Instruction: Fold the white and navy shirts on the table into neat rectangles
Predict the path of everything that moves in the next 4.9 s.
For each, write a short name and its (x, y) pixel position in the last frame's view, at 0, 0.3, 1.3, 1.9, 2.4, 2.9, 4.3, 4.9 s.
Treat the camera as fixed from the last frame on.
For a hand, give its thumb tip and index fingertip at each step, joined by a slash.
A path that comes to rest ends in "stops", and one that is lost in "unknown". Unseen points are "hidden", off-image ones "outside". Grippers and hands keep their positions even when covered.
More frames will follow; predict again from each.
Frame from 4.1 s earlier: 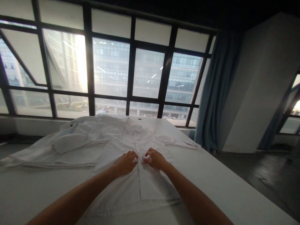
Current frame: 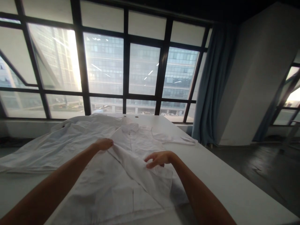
white button-up shirt: (132, 159) (131, 158) (133, 157) (132, 155) (133, 154) (136, 152) (134, 154) (123, 165)
right hand: (145, 168)/(144, 163) (144, 164)/(152, 169) (158, 172)/(162, 172) (131, 175)/(131, 159) (155, 167)/(156, 165) (160, 176)/(157, 166) (180, 130)/(182, 133) (119, 157)/(120, 158)

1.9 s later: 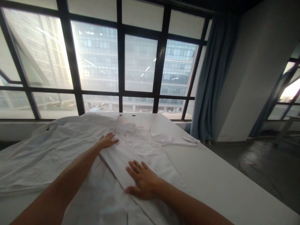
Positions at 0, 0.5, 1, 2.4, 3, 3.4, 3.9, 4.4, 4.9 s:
white button-up shirt: (128, 162) (130, 160) (132, 160) (131, 158) (115, 181) (115, 177) (118, 172) (118, 172) (120, 170)
left hand: (117, 140)/(114, 135) (109, 132)/(110, 133) unknown
right hand: (125, 193)/(126, 169) (155, 178)/(156, 176) (161, 191)/(158, 177) (181, 130)/(183, 133) (109, 173)/(110, 172) (117, 177)/(120, 178) (146, 158)/(146, 153) (150, 154)/(149, 147) (152, 146)/(151, 147)

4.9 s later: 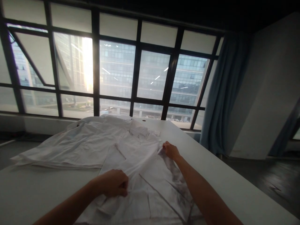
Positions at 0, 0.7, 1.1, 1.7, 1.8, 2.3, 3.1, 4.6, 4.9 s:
white button-up shirt: (138, 162) (139, 164) (141, 166) (141, 160) (141, 159) (140, 157) (140, 152) (141, 153) (148, 152)
left hand: (124, 194)/(124, 191) (132, 179)/(134, 165) (134, 174)/(136, 165) (131, 137)/(130, 134) (132, 139)/(130, 136) (126, 134)/(125, 135) (129, 128)/(127, 126) (107, 166)/(104, 165) (134, 170)/(135, 164)
right hand: (164, 147)/(163, 148) (161, 152)/(160, 147) (161, 153)/(161, 149) (152, 139)/(154, 135) (151, 140)/(153, 136) (154, 134)/(155, 131) (152, 132)/(154, 129) (175, 163)/(176, 162) (175, 163)/(174, 161)

